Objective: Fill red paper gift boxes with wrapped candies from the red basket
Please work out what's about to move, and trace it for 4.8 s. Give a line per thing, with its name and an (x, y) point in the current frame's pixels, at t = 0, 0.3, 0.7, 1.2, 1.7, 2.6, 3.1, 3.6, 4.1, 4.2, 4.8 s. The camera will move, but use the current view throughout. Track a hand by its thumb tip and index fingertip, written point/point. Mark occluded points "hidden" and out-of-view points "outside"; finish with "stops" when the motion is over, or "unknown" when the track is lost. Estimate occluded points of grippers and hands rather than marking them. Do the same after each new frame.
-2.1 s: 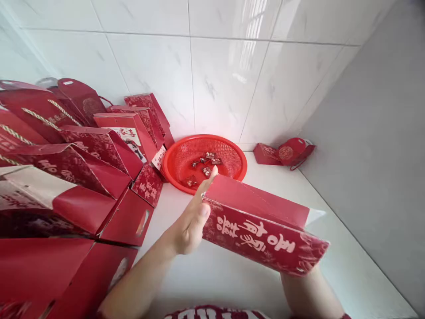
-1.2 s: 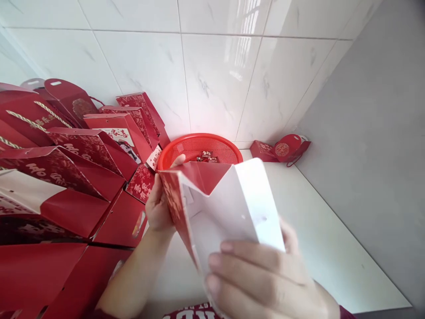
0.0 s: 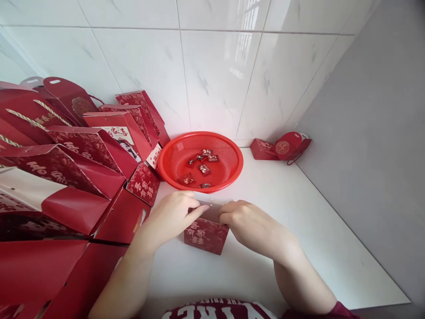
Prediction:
red floral paper gift box: (207, 229) (210, 229) (211, 225) (213, 212) (208, 210) (205, 215) (199, 217) (195, 215) (201, 225) stops
red and black wrapped candy: (200, 158) (200, 158) (200, 158) (200, 158) (200, 158) (200, 158) (200, 158) (194, 161) (206, 171) (207, 178) (209, 201)
left hand: (206, 206)/(188, 222) (203, 216)/(189, 224) (193, 217)/(190, 229) (202, 212)/(216, 210) (196, 210)/(211, 205) (195, 216)/(208, 199) (194, 224)/(206, 204) (193, 224)/(206, 206) (191, 187)/(191, 184) (195, 191)/(191, 185) (184, 210)/(188, 213)
right hand: (239, 219)/(233, 233) (226, 221)/(225, 220) (226, 205)/(229, 208) (235, 206)/(228, 210) (229, 208)/(221, 207) (229, 173)/(223, 174) (198, 157)/(193, 154) (197, 162)/(194, 161) (203, 175)/(204, 168) (205, 188)/(206, 178) (219, 211)/(207, 194)

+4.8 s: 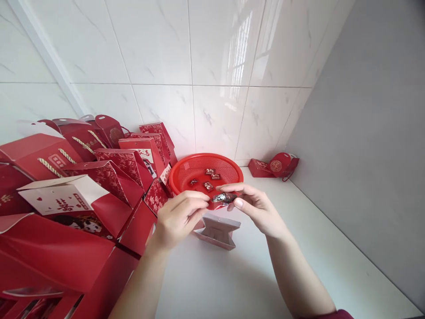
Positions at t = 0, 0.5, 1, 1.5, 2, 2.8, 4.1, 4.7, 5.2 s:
red floral paper gift box: (217, 229) (217, 229) (217, 229) (217, 229) (217, 229) (217, 229) (219, 223) (216, 220) (218, 219)
red and black wrapped candy: (222, 198) (224, 190) (217, 198) (219, 204) (213, 209) (214, 199) (232, 196) (213, 217) (217, 216)
left hand: (204, 207)/(208, 207) (216, 196)/(214, 201) (205, 190)/(203, 206) (210, 188)/(211, 202) (203, 190)/(197, 207) (216, 197)/(218, 201) (213, 227)/(221, 215) (215, 222)/(217, 212) (217, 218)/(215, 209)
right hand: (232, 202)/(222, 191) (227, 196)/(228, 188) (219, 213)/(217, 221) (219, 222)/(216, 228) (222, 214)/(217, 230) (222, 207)/(221, 227) (235, 192)/(232, 186) (219, 208)/(221, 215) (230, 178)/(228, 183)

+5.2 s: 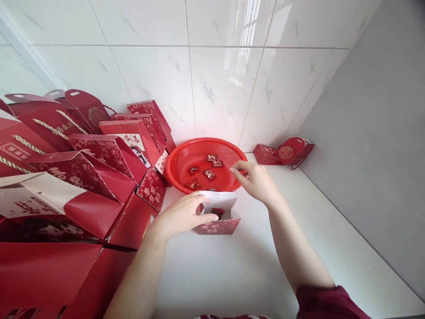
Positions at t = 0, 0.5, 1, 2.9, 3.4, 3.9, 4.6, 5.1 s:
red candy with white label: (217, 164) (215, 163) (214, 165) (200, 184) (202, 181) (224, 196) (226, 196) (258, 172)
left hand: (217, 217)/(215, 204) (216, 216)/(214, 205) (217, 215)/(214, 206) (200, 188)/(201, 187) (194, 185)/(199, 185) (214, 196)/(213, 197) (219, 193)/(218, 193) (213, 210)/(220, 201)
right hand: (233, 170)/(231, 175) (213, 167)/(217, 166) (216, 170)/(213, 164) unknown

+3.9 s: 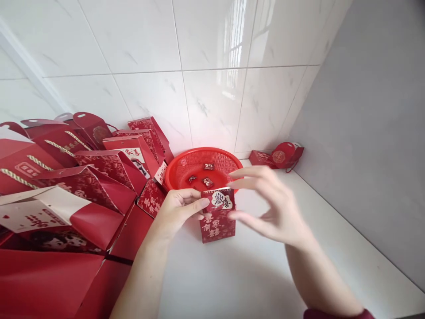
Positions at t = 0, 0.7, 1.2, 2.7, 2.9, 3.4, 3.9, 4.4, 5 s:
red candy with white label: (218, 199) (222, 200) (248, 176) (228, 215) (219, 225) hidden hidden hidden hidden
red and black wrapped candy: (211, 197) (211, 197) (211, 197) (211, 197) (211, 197) (211, 197) (211, 197) (211, 197) (211, 186)
left hand: (210, 200)/(209, 202) (215, 198)/(215, 198) (212, 216)/(218, 206) unknown

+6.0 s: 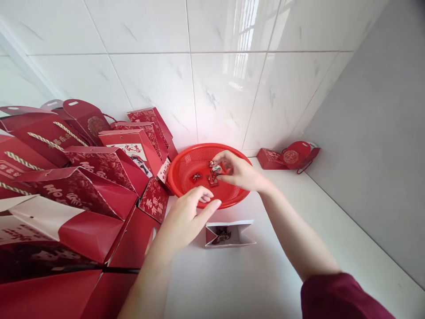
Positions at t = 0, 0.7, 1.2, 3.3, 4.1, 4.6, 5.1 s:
red and black wrapped candy: (217, 168) (235, 222) (261, 207) (221, 239) hidden hidden hidden
red candy with gold lettering: (199, 193) (199, 193) (199, 193) hidden (241, 224) (234, 207) (233, 210)
left hand: (219, 201)/(215, 202) (238, 222)/(234, 223) (226, 232)/(229, 230) (222, 257)/(231, 232) (243, 227)/(235, 225) (234, 212)/(232, 208) (233, 215)/(225, 217)
right hand: (219, 179)/(215, 164) (239, 234)/(236, 220) (261, 215)/(265, 201) unknown

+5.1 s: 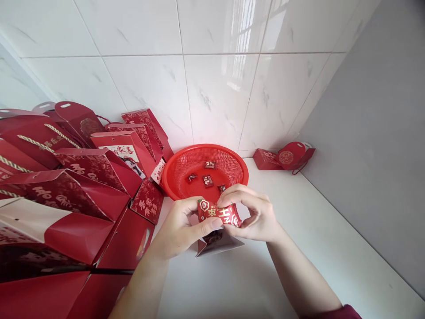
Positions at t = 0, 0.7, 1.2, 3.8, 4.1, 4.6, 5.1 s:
red floral paper gift box: (219, 239) (219, 239) (219, 239) (215, 234) (215, 231) (212, 229) (212, 229)
red candy with gold lettering: (219, 213) (212, 205) (212, 207) (220, 226) hidden hidden hidden
left hand: (218, 218)/(213, 220) (219, 210)/(202, 216) (220, 212)/(208, 212) (217, 237)/(224, 213) (208, 227)/(216, 223) (212, 220)/(209, 218) (219, 243)/(211, 223)
right hand: (222, 221)/(221, 208) (220, 206)/(210, 199) (220, 204)/(213, 201) (226, 221)/(223, 229) (231, 243)/(215, 202) (227, 218)/(220, 216) (226, 230)/(216, 228)

